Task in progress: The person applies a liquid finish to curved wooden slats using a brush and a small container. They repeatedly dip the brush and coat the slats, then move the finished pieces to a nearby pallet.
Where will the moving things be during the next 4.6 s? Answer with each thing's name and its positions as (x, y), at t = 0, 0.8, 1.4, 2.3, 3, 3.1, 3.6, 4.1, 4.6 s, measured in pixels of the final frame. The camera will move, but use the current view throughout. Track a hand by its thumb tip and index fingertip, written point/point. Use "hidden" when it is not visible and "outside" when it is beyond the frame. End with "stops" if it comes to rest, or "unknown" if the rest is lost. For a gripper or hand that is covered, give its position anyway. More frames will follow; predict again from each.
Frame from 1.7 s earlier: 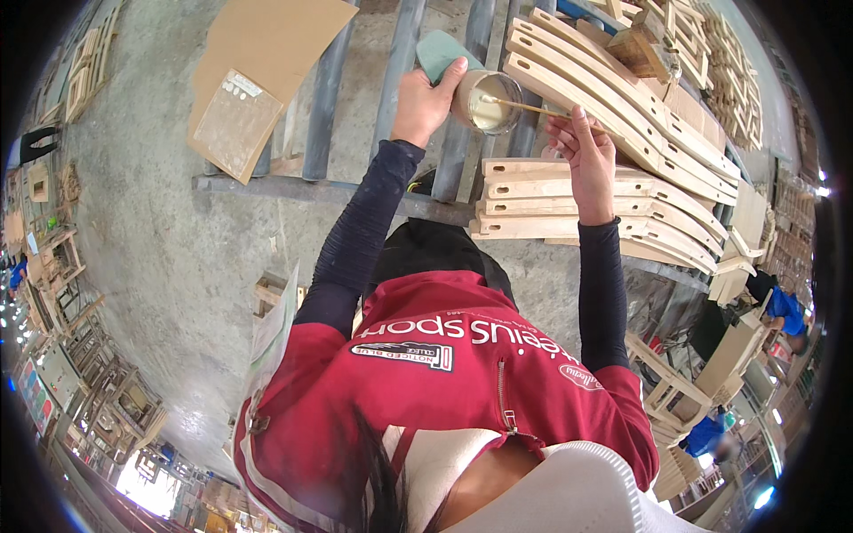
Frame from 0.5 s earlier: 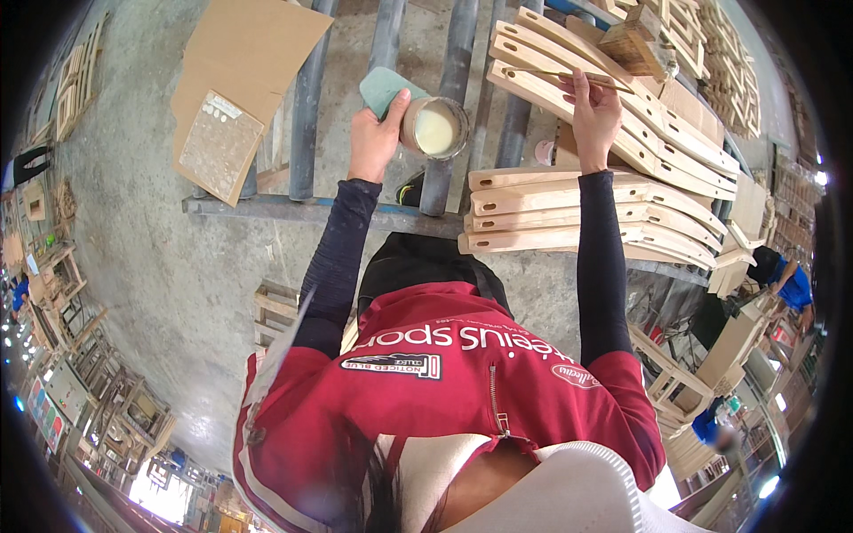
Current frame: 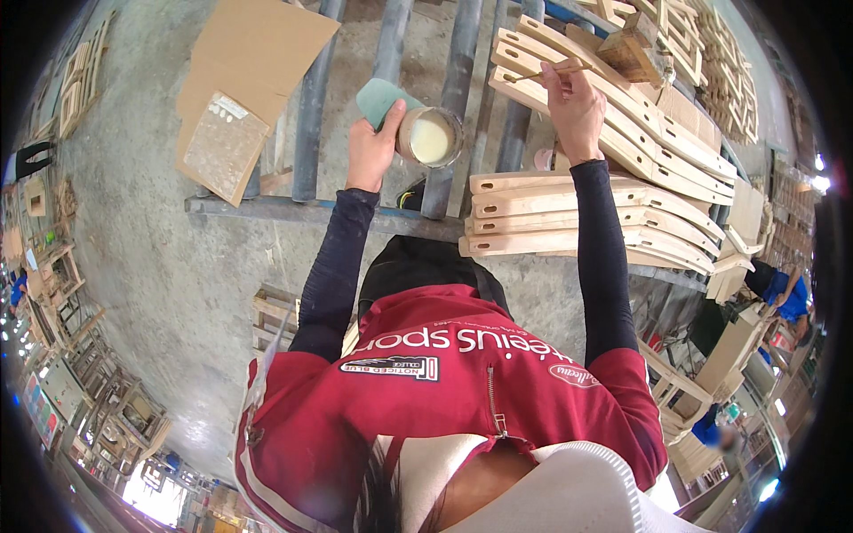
glue cup with green handle: (426, 135) (428, 107) (458, 88) (466, 81) (438, 104) (433, 108) (424, 115) (415, 119) (412, 120)
thin wooden brush: (549, 72) (582, 83) (536, 104) (535, 89) (566, 57) (566, 57) (567, 58) (556, 49) (548, 41)
left hand: (400, 103)/(406, 119) (402, 77)/(402, 95) (430, 51)/(429, 70) (439, 45)/(440, 66) (410, 71)/(414, 88) (406, 76)/(410, 91) (393, 83)/(401, 104) (385, 89)/(393, 107) (380, 90)/(390, 104)
right hand: (545, 67)/(553, 74) (566, 79)/(563, 77) (553, 97)/(547, 98) (562, 84)/(556, 89) (580, 51)/(579, 57) (576, 50)/(576, 56) (580, 54)/(580, 63) (562, 42)/(568, 51) (545, 34)/(555, 45)

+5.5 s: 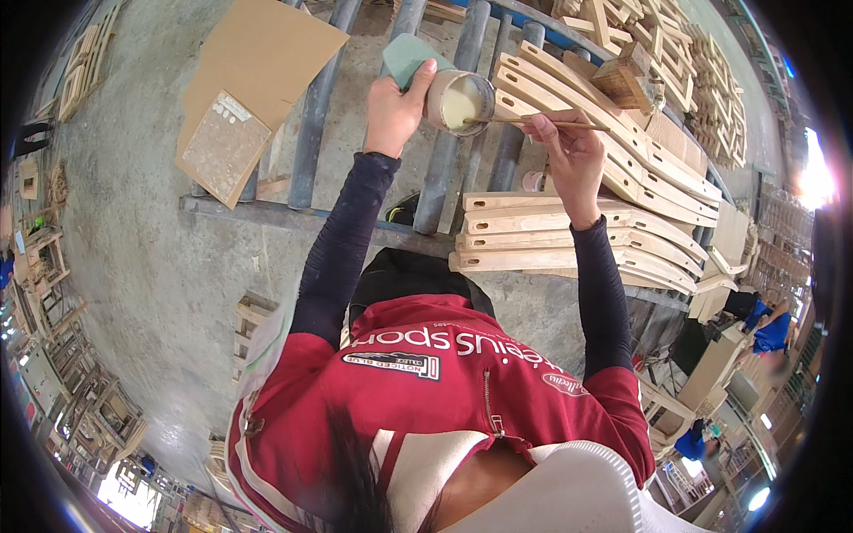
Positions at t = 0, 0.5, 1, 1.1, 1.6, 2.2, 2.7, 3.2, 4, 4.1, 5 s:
glue cup with green handle: (458, 101) (459, 101) (444, 108) (440, 112) (429, 121) (427, 123) (422, 128) (393, 136) (392, 182) (395, 186) (551, 295)
thin wooden brush: (536, 123) (528, 111) (570, 66) (569, 64) (563, 60) (564, 57) (550, 43) (551, 25) (606, 148) (604, 169) (569, 399)
left hand: (431, 64)/(431, 84) (432, 66)/(433, 85) (417, 72)/(423, 92) (413, 78)/(419, 96) (403, 91)/(406, 104) (400, 92)/(403, 106) (395, 95)/(399, 106) (365, 108)/(368, 118) (379, 153)/(381, 163) (382, 158)/(384, 167) (569, 288)/(568, 281)
right hand: (540, 120)/(541, 119) (554, 107)/(544, 112) (584, 62)/(582, 63) (577, 58)/(577, 61) (570, 55)/(569, 58) (565, 48)/(569, 55) (541, 37)/(551, 43) (529, 25)/(540, 35) (598, 135)/(589, 134) (597, 160)/(586, 157) (564, 399)/(567, 399)

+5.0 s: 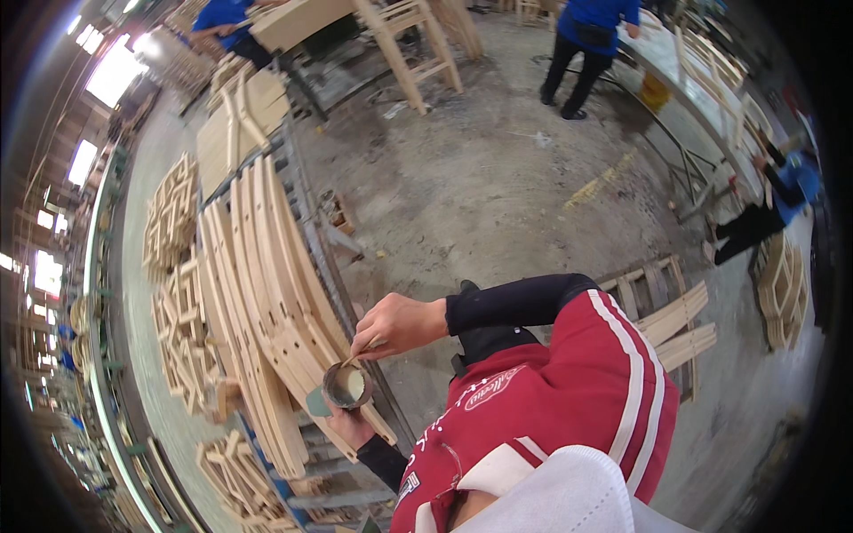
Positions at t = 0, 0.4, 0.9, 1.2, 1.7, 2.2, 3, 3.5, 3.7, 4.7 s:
glue cup with green handle: (345, 385) (337, 319) (337, 299) (338, 312) (339, 315) (350, 334) (344, 345) (363, 318) (350, 336) (218, 406)
thin wooden brush: (363, 350) (382, 261) (384, 235) (379, 245) (377, 249) (375, 270) (381, 208) (363, 193) (340, 204) (200, 323)
left hand: (324, 395)/(327, 382) (316, 324)/(319, 313) (313, 304)/(317, 296) (314, 319)/(318, 313) (317, 323)/(322, 320) (326, 346)/(331, 344) (327, 363)/(331, 356) (346, 342)/(349, 339) (335, 362)/(341, 356) (219, 426)/(221, 437)
right hand: (366, 358)/(365, 352) (374, 280)/(373, 275) (389, 257)/(384, 250) (378, 262)/(381, 254) (388, 263)/(383, 256) (395, 277)/(390, 272) (399, 223)/(390, 221) (382, 197)/(376, 198) (361, 203)/(355, 205) (210, 302)/(213, 308)

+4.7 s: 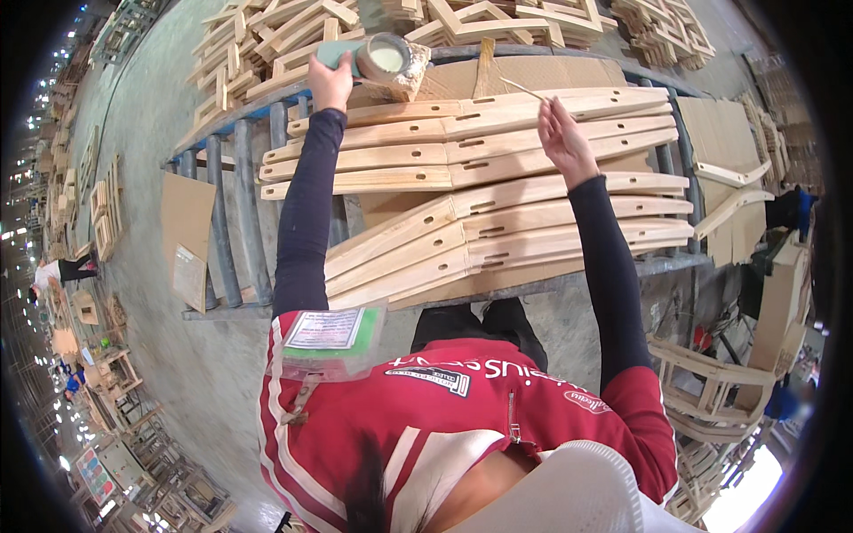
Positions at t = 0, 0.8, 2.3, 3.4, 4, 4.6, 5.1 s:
thin wooden brush: (530, 92) (457, 69) stops
bundle of three curved wooden slats: (467, 244) (467, 244) (488, 268) (672, 333) (737, 251) (749, 225) (751, 226)
left hand: (348, 52)/(329, 50) (355, 43)/(333, 27) (377, 363)/(362, 303) (585, 404)/(582, 371) (692, 296)/(694, 257) (708, 272)/(716, 244) (693, 266)/(694, 253)
right hand: (557, 98)/(546, 100) (472, 78)/(463, 81) (554, 241)/(531, 231) (682, 290)/(673, 285) (727, 243)/(721, 232) (728, 231)/(720, 234) (718, 266)/(713, 265)

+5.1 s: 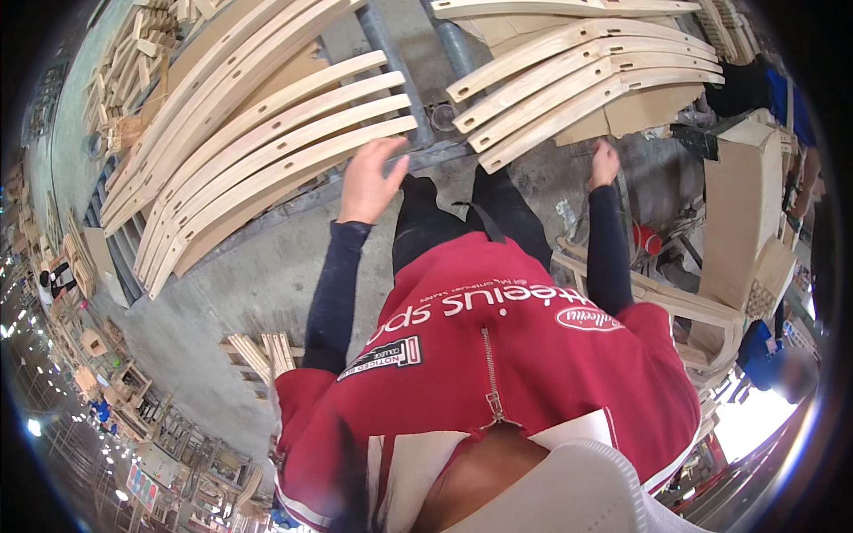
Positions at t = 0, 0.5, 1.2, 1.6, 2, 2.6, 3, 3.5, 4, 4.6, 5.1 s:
bundle of three curved wooden slats: (149, 147) (149, 147) (149, 147) (149, 147) (149, 147) (149, 147) (164, 161) (223, 184) (270, 204) (303, 173) (408, 60)
left hand: (404, 159)/(402, 139) outside outside (166, 509)/(166, 514) (102, 402)/(93, 395) (132, 294)/(127, 274) (177, 231)/(182, 217) (230, 197)/(239, 177) (205, 273)/(215, 250) (295, 165)/(316, 140) (399, 46)/(420, 32)
right hand: (600, 141)/(595, 140) (531, 202)/(526, 203) (492, 204)/(489, 206) (247, 106)/(252, 93) (190, 124)/(185, 82) (209, 130)/(166, 114) (208, 138)/(162, 130) (259, 207)/(216, 162) (347, 268)/(300, 200) (442, 228)/(388, 150) (555, 70)/(482, 12)

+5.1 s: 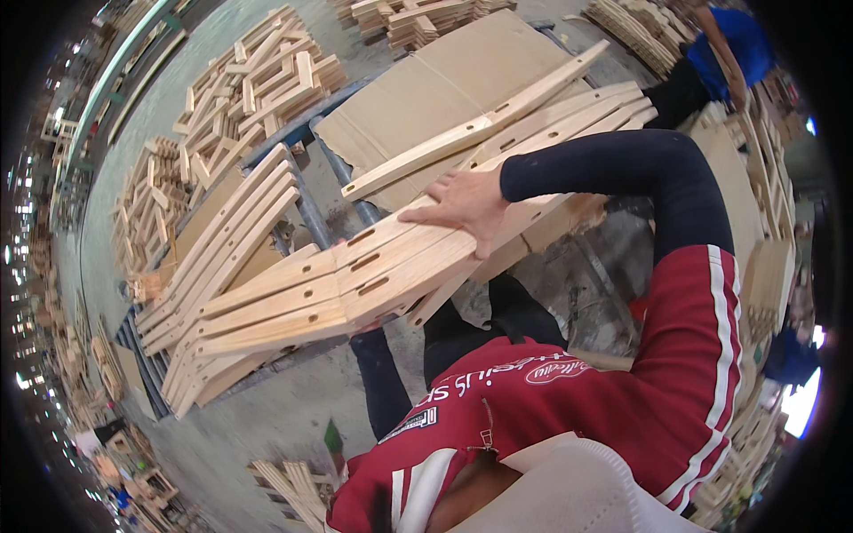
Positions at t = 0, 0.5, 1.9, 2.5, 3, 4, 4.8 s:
bundle of three curved wooden slats: (363, 266) (447, 112) (443, 121) (443, 121) hidden hidden hidden
left hand: (355, 251)/(372, 230) (412, 137)/(417, 120) (482, 414)/(486, 412) (440, 418)/(442, 413) (447, 460)/(451, 452) (344, 512)/(346, 507) (341, 494)/(343, 489)
right hand: (481, 252)/(406, 216) (526, 91)/(464, 68) (412, 108)/(406, 89) (378, 401)/(368, 395) (398, 305)/(397, 296) (297, 477)/(291, 473) (314, 455)/(300, 464)

